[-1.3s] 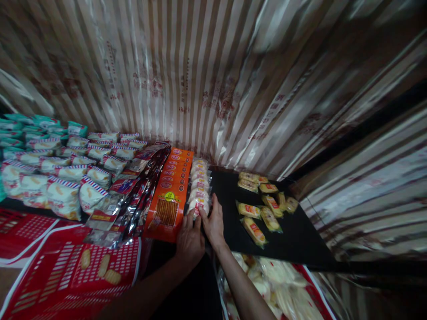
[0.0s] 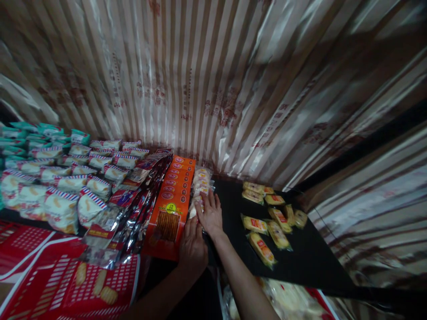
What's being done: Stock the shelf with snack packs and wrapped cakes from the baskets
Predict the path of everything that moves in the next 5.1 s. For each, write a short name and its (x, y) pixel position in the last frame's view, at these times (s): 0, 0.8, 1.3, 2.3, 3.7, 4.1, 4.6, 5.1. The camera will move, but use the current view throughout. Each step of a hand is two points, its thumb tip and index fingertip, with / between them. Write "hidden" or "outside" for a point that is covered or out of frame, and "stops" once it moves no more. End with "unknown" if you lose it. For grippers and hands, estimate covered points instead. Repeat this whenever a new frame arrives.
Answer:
round white wrapped cake with red label: hidden hidden hidden hidden outside (248, 311) (227, 274) (218, 269)
yellow oblong wrapped cake: (262, 249) (262, 249) (267, 236) (276, 247) stops
yellow oblong wrapped cake: (255, 224) (255, 224) (257, 223) (269, 226) stops
left hand: (200, 240)/(202, 225) (201, 243)/(202, 224) (203, 246)/(207, 228) (208, 313)/(211, 317) outside outside (202, 277)/(213, 297) (205, 277)/(205, 279)
right hand: (198, 203)/(201, 193) (201, 191)/(202, 181) (240, 233)/(240, 220) (254, 305)/(248, 282) outside outside/(268, 315) (235, 289)/(232, 278) (223, 268)/(225, 244)

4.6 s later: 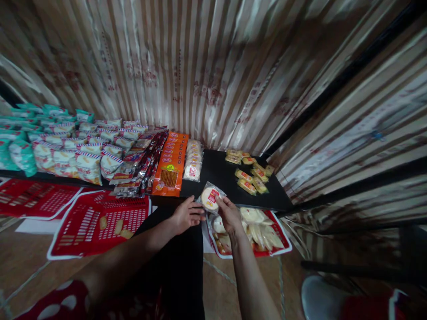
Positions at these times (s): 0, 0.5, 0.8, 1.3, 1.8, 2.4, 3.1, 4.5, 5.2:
round white wrapped cake with red label: (212, 197) (206, 196) (203, 195) (195, 180) (194, 178) stops
left hand: (196, 197)/(202, 206) (198, 198)/(198, 198) (196, 187)/(198, 186) (190, 191)/(193, 183) (192, 192)/(194, 184) (192, 193)/(193, 184) (192, 194)/(193, 185) (228, 244)/(229, 230) (227, 249)/(226, 242)
right hand: (215, 196)/(214, 195) (209, 190)/(210, 179) (204, 190)/(201, 189) (200, 177)/(199, 178) (199, 174)/(202, 172) (199, 167)/(201, 167) (197, 165)/(196, 164) (223, 231)/(217, 231) (237, 227)/(231, 225)

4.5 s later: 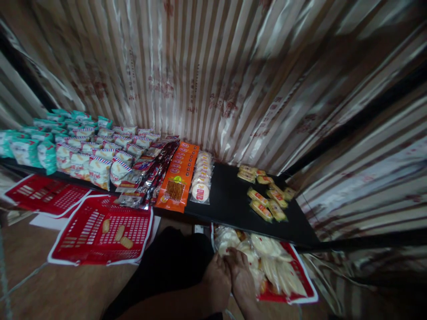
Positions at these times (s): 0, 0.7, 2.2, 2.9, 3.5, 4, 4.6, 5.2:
round white wrapped cake with red label: hidden hidden (236, 226) (215, 217) (226, 185) (225, 167) (220, 163) (219, 162)
left hand: (234, 280)/(235, 262) (232, 287)/(231, 276) (222, 218)/(224, 212) (215, 212)/(225, 206) (219, 185)/(222, 181) (233, 174)/(234, 172) (229, 170)/(229, 166) (231, 174)/(227, 167)
right hand: (229, 262)/(221, 260) (246, 260)/(238, 255) (248, 246)/(246, 241) (225, 214)/(227, 201) (232, 187)/(233, 187) (228, 169)/(228, 170) (224, 165)/(226, 167) (225, 164)/(228, 166)

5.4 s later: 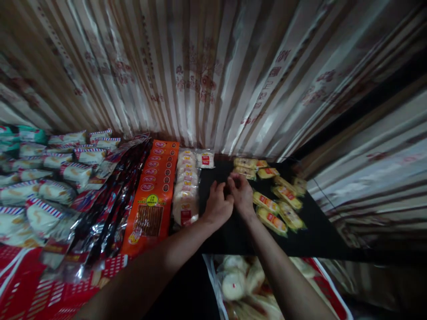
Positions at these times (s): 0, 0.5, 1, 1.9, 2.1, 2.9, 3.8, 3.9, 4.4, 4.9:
round white wrapped cake with red label: hidden hidden outside (279, 286) (262, 276) (238, 246) (209, 165) (208, 163) (208, 165) (206, 168)
left hand: (229, 196)/(226, 184) (262, 301)/(266, 294) outside (265, 311)/(272, 319) (250, 303)/(256, 306) (224, 242)/(236, 244) (217, 189)/(213, 173) (216, 189)/(212, 172) (218, 193)/(214, 174) (236, 245)/(245, 244)
right hand: (230, 178)/(231, 176) (289, 293)/(280, 279) outside (303, 307)/(297, 272) (300, 301)/(280, 291) (252, 246)/(243, 233) (217, 165)/(218, 164) (216, 165)/(217, 164) (215, 166)/(216, 166) (256, 219)/(251, 210)

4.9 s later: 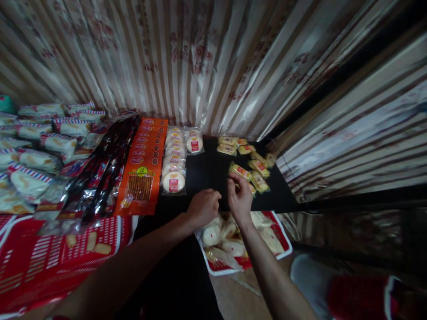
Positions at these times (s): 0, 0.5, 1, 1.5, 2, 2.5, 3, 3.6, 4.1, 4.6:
round white wrapped cake with red label: hidden hidden hidden (242, 259) (235, 242) (223, 228) (209, 177) (198, 150) stops
left hand: (215, 201)/(222, 200) (231, 242)/(235, 234) (230, 238)/(229, 235) (233, 257)/(236, 252) (225, 268)/(235, 262) (213, 226)/(226, 223) (204, 182)/(210, 174) (204, 161)/(202, 153) (203, 160)/(201, 152) (210, 173)/(214, 169)
right hand: (232, 179)/(229, 174) (240, 241)/(235, 231) (239, 239)/(234, 231) (260, 245)/(251, 241) (248, 251)/(246, 243) (233, 240)/(228, 235) (212, 182)/(212, 183) (203, 154)/(204, 154) (202, 156)/(204, 152) (217, 162)/(217, 157)

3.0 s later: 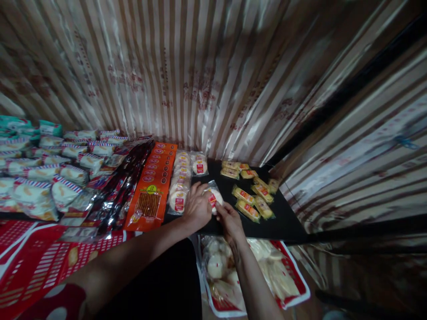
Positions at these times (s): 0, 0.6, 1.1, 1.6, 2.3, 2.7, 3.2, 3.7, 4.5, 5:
round white wrapped cake with red label: (212, 198) (203, 174) (202, 174) stops
round white wrapped cake with red label: (217, 266) (217, 266) (217, 266) (217, 266) (217, 266) (224, 266) (222, 251) (221, 227) (215, 201) (203, 181)
left hand: (207, 203)/(213, 196) (208, 183)/(207, 175) (208, 182)/(206, 175) (213, 195)/(217, 191) (208, 259)/(211, 259) (220, 262)/(222, 264) (210, 236)/(215, 230) (229, 246)/(225, 232) (206, 216)/(204, 204) (209, 198)/(204, 187)
right hand: (215, 203)/(215, 205) (207, 177)/(209, 177) (207, 179)/(208, 175) (220, 185)/(220, 180) (234, 267)/(230, 262) (229, 273)/(226, 255) (233, 266)/(231, 254) (225, 254)/(225, 241) (223, 203)/(221, 201) (210, 180)/(211, 180)

